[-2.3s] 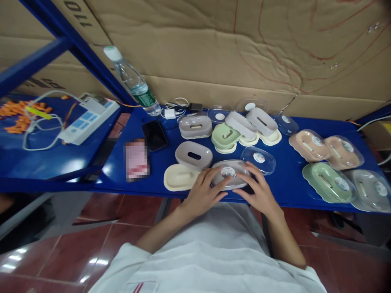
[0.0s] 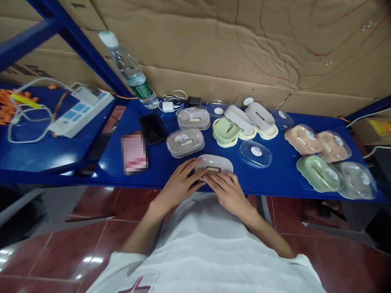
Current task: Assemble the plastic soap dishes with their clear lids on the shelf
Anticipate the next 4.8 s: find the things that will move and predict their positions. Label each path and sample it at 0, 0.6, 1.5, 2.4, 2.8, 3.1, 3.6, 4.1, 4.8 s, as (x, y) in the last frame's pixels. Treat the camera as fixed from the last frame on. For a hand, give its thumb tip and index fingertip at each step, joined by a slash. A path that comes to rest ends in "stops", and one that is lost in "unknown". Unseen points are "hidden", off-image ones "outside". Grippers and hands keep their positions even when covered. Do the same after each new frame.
grey slotted soap tray: (214, 166) (213, 168) (210, 166) (213, 170) (214, 169) (214, 168) (195, 173) (186, 164) (187, 156)
clear lid with sticker: (249, 102) (249, 102) (253, 106) (214, 169) (214, 167) (214, 167) (194, 171) (185, 163) (187, 155)
grey slotted soap tray: (194, 119) (194, 119) (194, 119) (194, 119) (194, 119) (194, 119) (194, 119) (194, 117) (211, 105)
left hand: (202, 181)/(208, 170) (203, 179)/(208, 170) (202, 179)/(207, 170) (204, 184)/(202, 161) (205, 183)/(204, 161) (206, 183)/(205, 159) (185, 191)/(180, 171) (182, 181)/(171, 163) (192, 172)/(193, 161)
right hand: (216, 186)/(202, 178) (248, 137)/(249, 120) (255, 108)/(254, 105) (212, 186)/(205, 178) (213, 184)/(203, 179) (215, 183)/(203, 178) (211, 125)/(202, 116) (205, 127)/(203, 122) (221, 110)/(220, 109)

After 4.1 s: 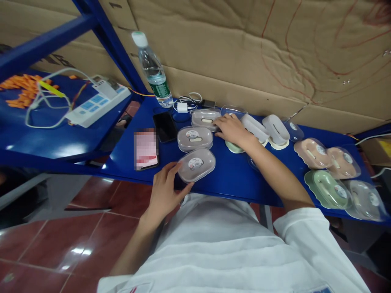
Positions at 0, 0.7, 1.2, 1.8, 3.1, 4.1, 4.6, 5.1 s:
grey slotted soap tray: (196, 165) (197, 158) (191, 153) stops
clear lid with sticker: (195, 164) (197, 156) (191, 151) stops
grey slotted soap tray: (206, 120) (228, 110) (223, 118) stops
green slotted soap tray: (233, 145) (233, 145) (248, 144) (239, 172) (242, 172) (235, 175) stops
clear lid with sticker: (254, 162) (254, 162) (254, 162) (254, 162) (254, 162) (270, 175) (234, 174) (234, 173)
left hand: (190, 181)/(182, 163) (201, 174)/(204, 162) (191, 172)/(196, 165) (223, 186)/(232, 177) (230, 184)/(232, 178) (222, 182)/(229, 169) (222, 184)/(225, 161) (222, 184)/(227, 162)
right hand: (217, 131)/(215, 125) (237, 115)/(235, 115) (243, 169)/(238, 160) (257, 184)/(245, 181) (251, 189)/(254, 174) (267, 183)/(270, 171) (233, 185)/(233, 173) (235, 187)/(236, 174)

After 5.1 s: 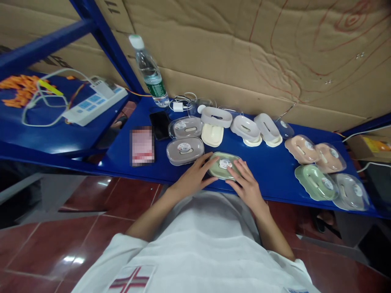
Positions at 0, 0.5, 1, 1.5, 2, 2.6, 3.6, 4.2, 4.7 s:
grey slotted soap tray: (216, 117) (216, 117) (216, 117) (216, 117) (216, 117) (216, 117) (216, 117) (237, 135) (239, 162)
cream soap dish base: (212, 135) (212, 135) (212, 135) (212, 135) (212, 134) (224, 150) (224, 150) (224, 153) (222, 159)
green slotted soap tray: (224, 166) (226, 164) (228, 162) (226, 160) (262, 157) (266, 155) (270, 155) stops
clear lid with sticker: (225, 164) (227, 162) (230, 159) (227, 158) (265, 154) (268, 153) stops
left hand: (216, 179)/(220, 157) (216, 177)/(221, 158) (216, 178)/(222, 159) (215, 175)/(220, 157) (216, 161)/(226, 152) (159, 155)/(147, 133) (221, 185)/(226, 176) (219, 174)/(223, 164) (214, 176)/(223, 173)
right hand: (228, 182)/(228, 168) (231, 179)/(231, 166) (233, 175)/(238, 159) (231, 176)/(231, 162) (266, 173)/(267, 157) (254, 171)/(248, 154) (227, 127)/(225, 113) (245, 157)/(245, 145) (236, 180)/(238, 172)

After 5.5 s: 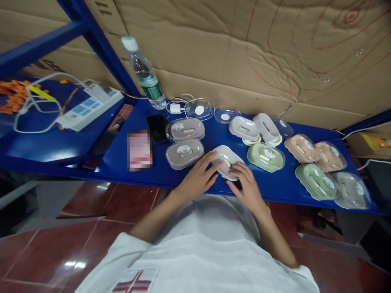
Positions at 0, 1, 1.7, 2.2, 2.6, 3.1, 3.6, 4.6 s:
grey slotted soap tray: (227, 162) (229, 161) (222, 167) (221, 166) (222, 168) (224, 171) (229, 171) (226, 161)
clear lid with sticker: (200, 109) (200, 109) (200, 109) (202, 110) (227, 157) (224, 169) (229, 168) (226, 159)
left hand: (215, 175)/(224, 163) (217, 176)/(220, 153) (218, 180)/(219, 173) (218, 180)/(219, 170) (219, 180)/(209, 147) (220, 187)/(221, 160) (223, 187)/(223, 158) (220, 176)/(221, 153)
right hand: (228, 183)/(228, 174) (230, 180)/(228, 167) (226, 166)/(218, 147) (212, 112)/(208, 104) (248, 164)/(238, 153) (229, 185)/(225, 173) (234, 186)/(232, 173) (235, 173)/(234, 157)

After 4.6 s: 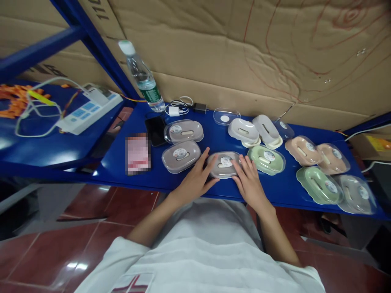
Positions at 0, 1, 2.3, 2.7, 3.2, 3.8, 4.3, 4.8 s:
grey slotted soap tray: (224, 164) (213, 136) stops
clear lid with sticker: (225, 162) (213, 134) stops
grey slotted soap tray: (243, 130) (231, 178) (213, 173) (208, 177) (208, 174) (210, 174) (209, 172) (206, 165)
cream soap dish base: (250, 143) (250, 143) (250, 143) (250, 143) (250, 143) (246, 130) (240, 119) (237, 180)
clear lid with sticker: (227, 117) (227, 117) (237, 143) (238, 166) (236, 150) stops
left hand: (218, 180)/(219, 156) (222, 197)/(231, 189) (210, 185)/(207, 179) (204, 191)/(197, 185) (207, 188)/(200, 186) (206, 188)/(208, 180) (208, 185)/(208, 177) (199, 178)/(203, 171)
right hand: (234, 176)/(232, 160) (236, 195)/(229, 186) (255, 162)/(253, 160) (241, 182)/(238, 181) (238, 155)/(233, 151) (246, 138)/(248, 142) (241, 127)/(242, 126) (244, 195)/(239, 191)

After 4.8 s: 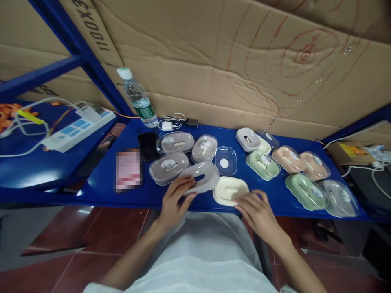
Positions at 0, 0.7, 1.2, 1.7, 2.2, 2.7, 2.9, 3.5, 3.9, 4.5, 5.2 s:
grey slotted soap tray: (199, 177) (216, 186) (214, 186) (210, 186) (207, 189) (205, 188) (204, 188) (207, 186) (232, 155) (226, 143) (226, 143)
clear lid with sticker: (225, 161) (225, 161) (225, 161) (225, 159) (212, 184) (207, 184) (206, 184) (207, 183) (233, 153) (227, 140) (227, 140)
grey slotted soap tray: (248, 138) (248, 138) (248, 138) (248, 138) (248, 138) (248, 138) (248, 138) (248, 138) (248, 138) (248, 139) (208, 183)
left hand: (193, 191)/(197, 184) (215, 202)/(220, 192) (205, 202)/(210, 186) (203, 203)/(206, 190) (203, 206)/(199, 186) (202, 201)/(204, 177) (201, 207)/(203, 178) (201, 204)/(199, 177) (199, 197)/(203, 177) (200, 197)/(205, 182) (200, 198)/(203, 193)
right hand: (238, 206)/(233, 202) (226, 202)/(223, 187) (225, 201)/(221, 188) (232, 180)/(226, 173) (238, 185)/(234, 190) (217, 200)/(212, 185) (217, 199)/(210, 186) (220, 197)/(209, 190) (236, 169)/(229, 154) (244, 148)/(245, 143) (251, 160)/(248, 151)

